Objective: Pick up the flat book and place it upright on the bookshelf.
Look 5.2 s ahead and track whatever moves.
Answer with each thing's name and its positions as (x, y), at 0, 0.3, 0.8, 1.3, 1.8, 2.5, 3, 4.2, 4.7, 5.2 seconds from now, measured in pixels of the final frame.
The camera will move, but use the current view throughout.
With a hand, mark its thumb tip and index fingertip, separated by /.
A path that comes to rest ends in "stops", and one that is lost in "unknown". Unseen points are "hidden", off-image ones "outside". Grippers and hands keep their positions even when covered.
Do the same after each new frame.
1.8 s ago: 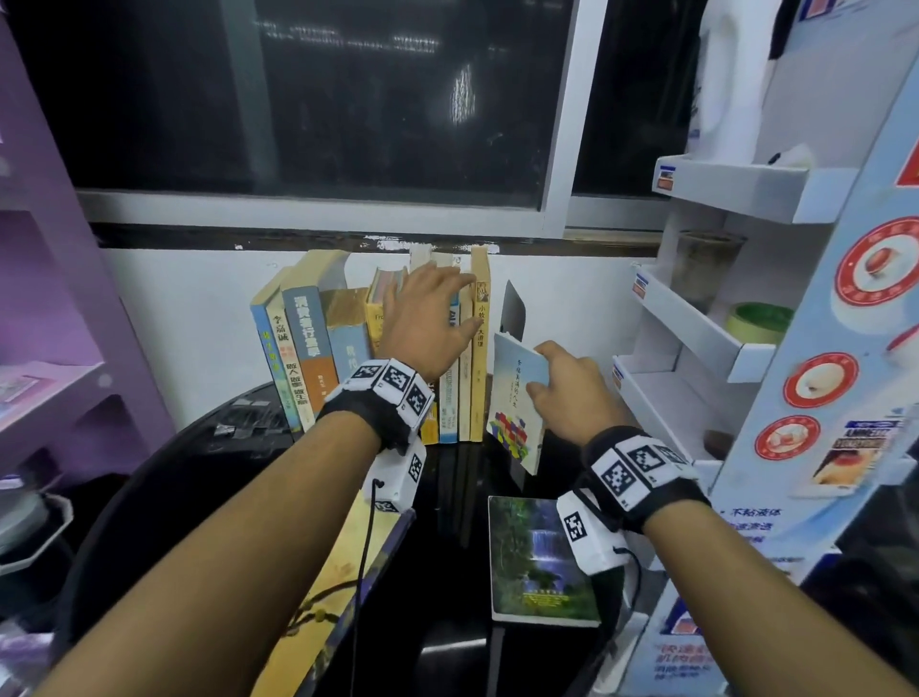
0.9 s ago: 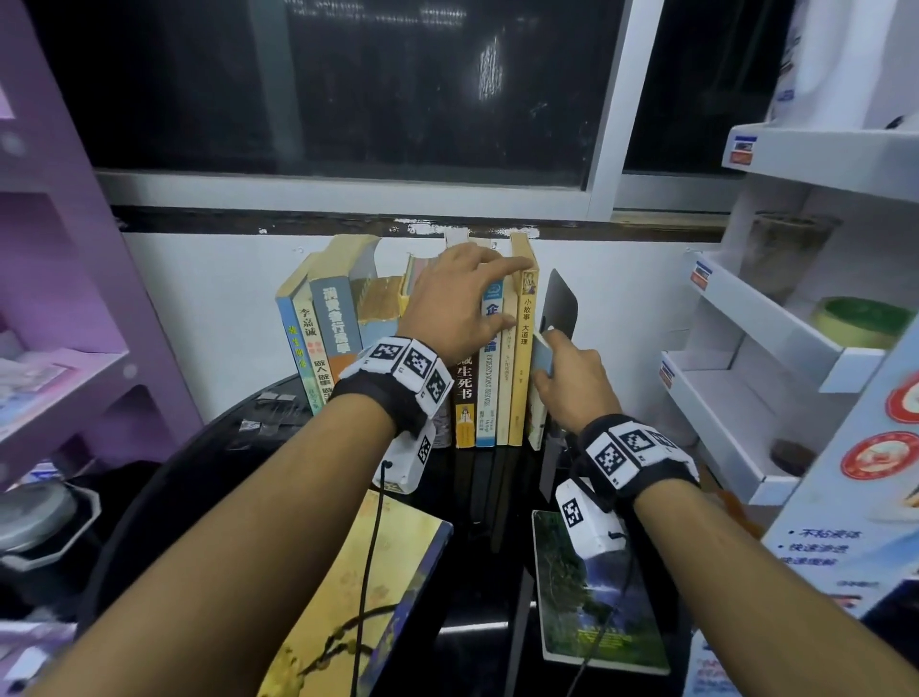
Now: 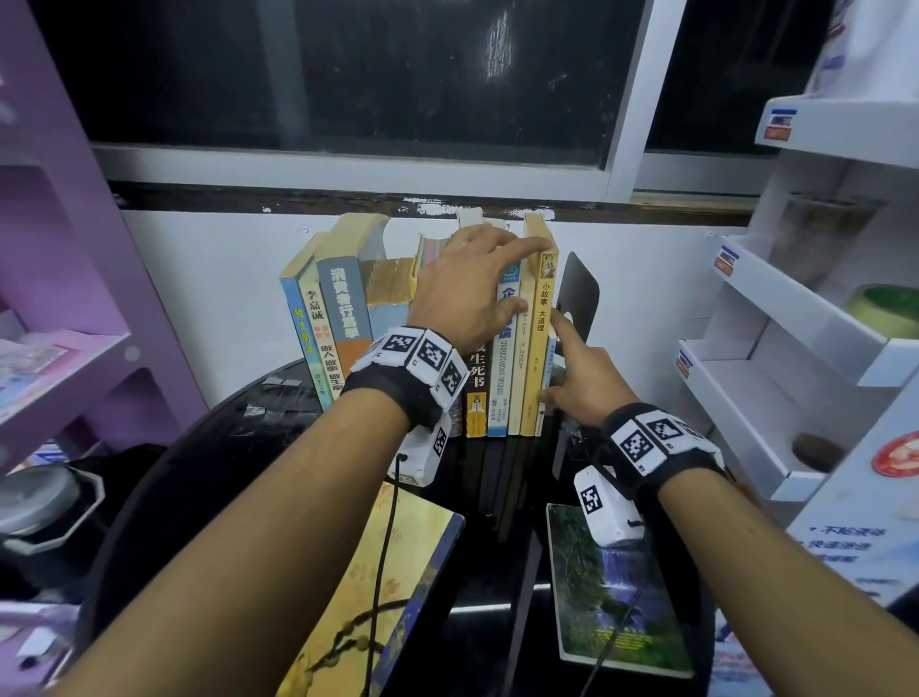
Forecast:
green book with waterfall cover: (615, 589) (615, 589) (615, 589) (615, 589) (611, 588) (617, 590) (611, 533) (576, 399) (566, 380) (559, 384)
left hand: (523, 301)/(536, 238) (523, 300)/(536, 239) (526, 305)/(539, 239) (515, 337)/(529, 276) (578, 505)/(567, 439) (603, 607)/(583, 489) (601, 494)/(596, 439) (561, 281)/(549, 229) (548, 292)/(546, 234) (544, 292)/(543, 236)
right hand: (535, 388)/(543, 305) (537, 388)/(541, 305) (537, 389)/(551, 304) (565, 439)/(567, 382) (614, 578)/(615, 494) (632, 617)/(622, 520) (614, 516)/(622, 455) (582, 379)/(580, 352) (551, 384)/(554, 347) (546, 392)/(547, 341)

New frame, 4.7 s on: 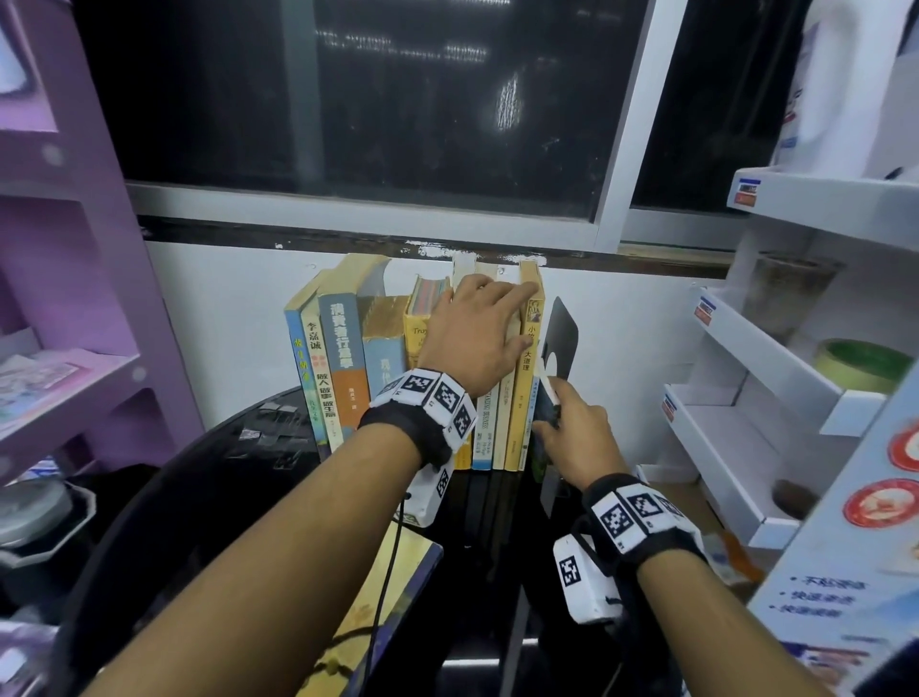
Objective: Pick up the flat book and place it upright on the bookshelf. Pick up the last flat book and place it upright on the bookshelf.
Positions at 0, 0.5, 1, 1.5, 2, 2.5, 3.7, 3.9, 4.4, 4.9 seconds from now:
large yellow book with dark blue spine: (376, 604) (376, 604) (376, 604) (376, 604) (376, 604) (376, 604) (331, 621) (329, 624) (327, 631) (302, 605)
left hand: (530, 333)/(529, 281) (526, 333)/(526, 282) (525, 332)/(525, 282) (523, 332)/(525, 281) (525, 333)/(525, 282) (522, 335)/(527, 282) (335, 555)/(310, 499) (331, 586)/(312, 505) (324, 604)/(309, 509) (307, 551)/(283, 482)
right hand: (532, 420)/(537, 385) (529, 427)/(531, 379) (528, 430)/(528, 371) (530, 430)/(528, 370) (528, 427)/(528, 369) (527, 414)/(529, 367) (357, 594)/(412, 524) (351, 629)/(405, 550) (341, 646)/(397, 559) (334, 573)/(376, 482)

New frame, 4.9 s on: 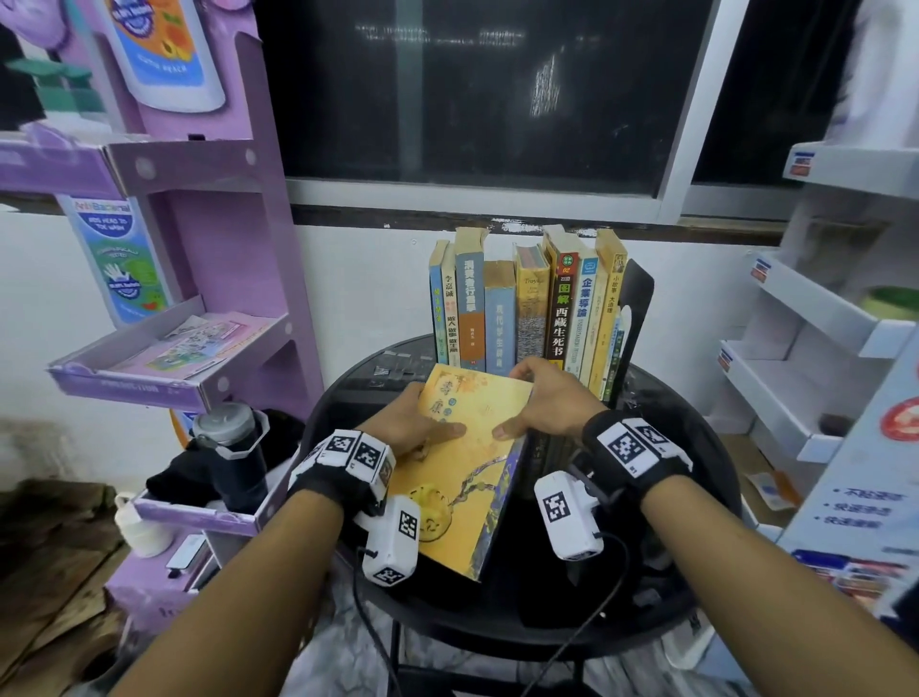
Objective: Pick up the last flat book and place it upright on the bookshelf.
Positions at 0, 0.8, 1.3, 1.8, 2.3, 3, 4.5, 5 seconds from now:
large yellow book with dark blue spine: (459, 467) (541, 405) (693, 362) (731, 300) (708, 267) (686, 253) (631, 321) (628, 324)
left hand: (464, 429)/(432, 391) (535, 372)/(505, 326) (624, 317)/(595, 264) (645, 307)/(631, 238) (648, 320)/(628, 249) (628, 319)/(615, 250) (617, 335)/(620, 252) (619, 334)/(622, 256)
right hand: (492, 436)/(510, 384) (580, 357)/(576, 326) (734, 314)/(736, 289) (768, 258)/(775, 232) (747, 229)/(756, 204) (718, 221)/(730, 206) (640, 261)/(629, 266) (631, 263)/(621, 268)

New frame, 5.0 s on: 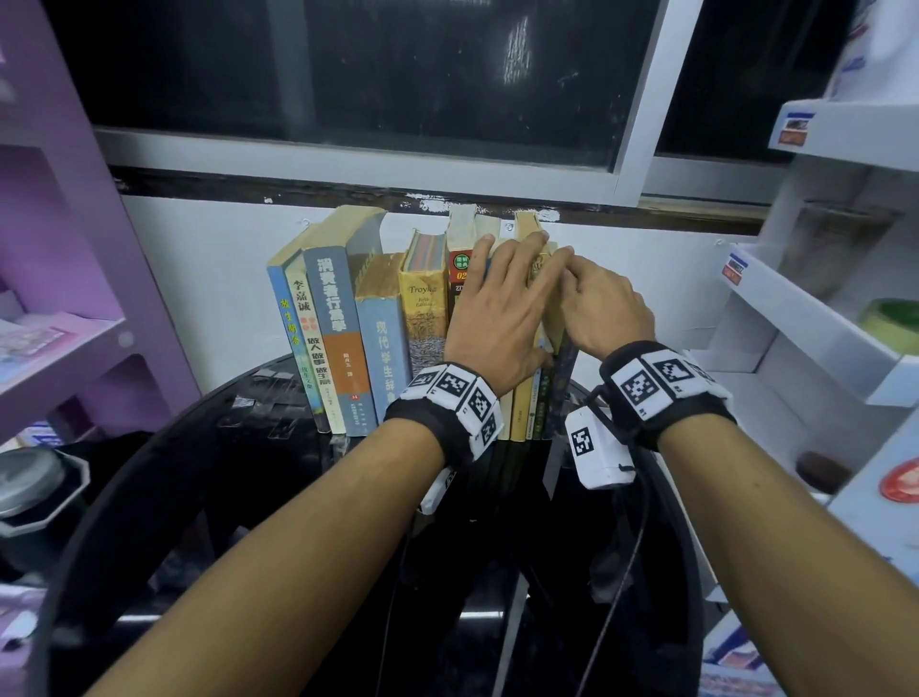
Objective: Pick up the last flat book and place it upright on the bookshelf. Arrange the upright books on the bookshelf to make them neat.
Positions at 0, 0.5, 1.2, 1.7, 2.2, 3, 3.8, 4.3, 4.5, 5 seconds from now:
large yellow book with dark blue spine: (563, 348) (562, 350) (570, 339) (568, 338) (577, 340) (573, 340) (568, 322) (576, 337) stops
row of assorted books: (421, 329) (421, 329) (426, 340) (429, 339) (444, 340) (444, 339) (437, 339) (437, 327) (441, 329) (445, 336)
left hand: (551, 361)/(554, 254) (518, 349)/(531, 253) (352, 325)/(253, 249) (347, 355)/(301, 276) (353, 357)/(322, 279) (353, 345)/(325, 283) (328, 306)/(298, 242) (312, 267)/(313, 211) (328, 278)/(333, 221) (334, 285)/(335, 227)
right hand: (566, 263)/(556, 269) (557, 276)/(561, 274) (533, 378)/(571, 324) (517, 381)/(556, 331) (531, 373)/(566, 335) (524, 365)/(561, 333) (529, 319)/(582, 250) (349, 430)/(311, 368) (344, 440)/(306, 380) (352, 437)/(308, 383)

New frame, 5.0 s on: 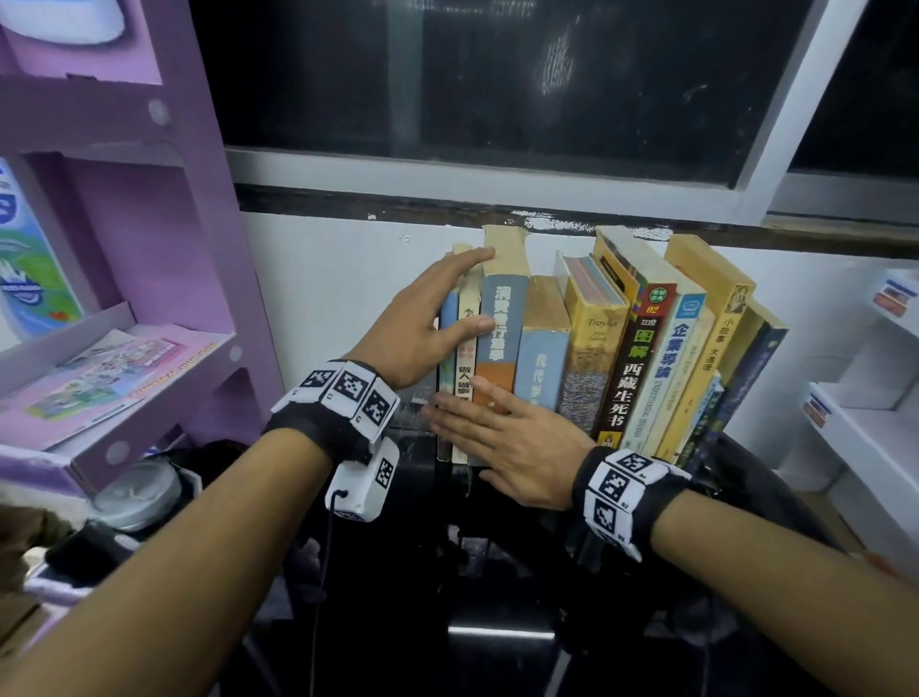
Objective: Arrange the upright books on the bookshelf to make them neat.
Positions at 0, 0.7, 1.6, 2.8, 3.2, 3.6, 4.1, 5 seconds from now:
left hand: (492, 315)/(490, 252) (488, 311)/(484, 249) (534, 327)/(524, 245) (595, 336)/(604, 247) (592, 346)/(610, 277) (599, 348)/(614, 279) (648, 351)/(651, 241) (649, 354)/(656, 254)
right hand: (480, 470)/(439, 411) (480, 465)/(437, 411) (547, 479)/(504, 419) (592, 482)/(554, 414) (587, 477)/(553, 409) (592, 482)/(554, 415) (630, 480)/(591, 418) (638, 498)/(598, 421)

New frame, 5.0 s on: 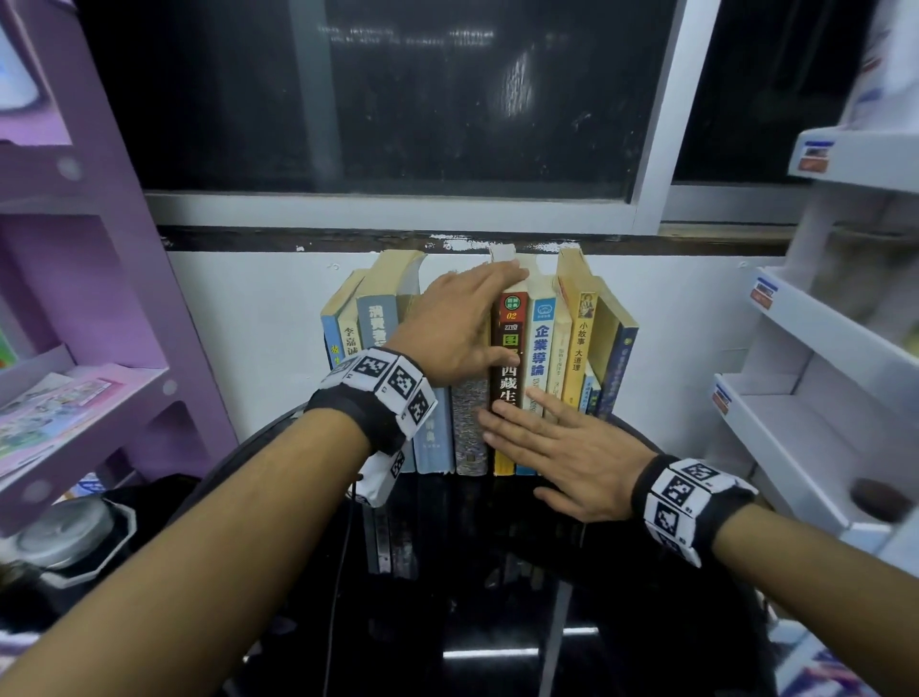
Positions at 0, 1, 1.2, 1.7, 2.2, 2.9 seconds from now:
left hand: (522, 359)/(522, 269) (526, 361)/(564, 271) (523, 358)/(561, 269) (522, 357)/(561, 271) (529, 362)/(562, 275) (518, 321)/(524, 260)
right hand: (534, 491)/(492, 423) (550, 484)/(512, 421) (550, 481)/(511, 418) (550, 480)/(509, 417) (556, 484)/(513, 420) (491, 488)/(449, 424)

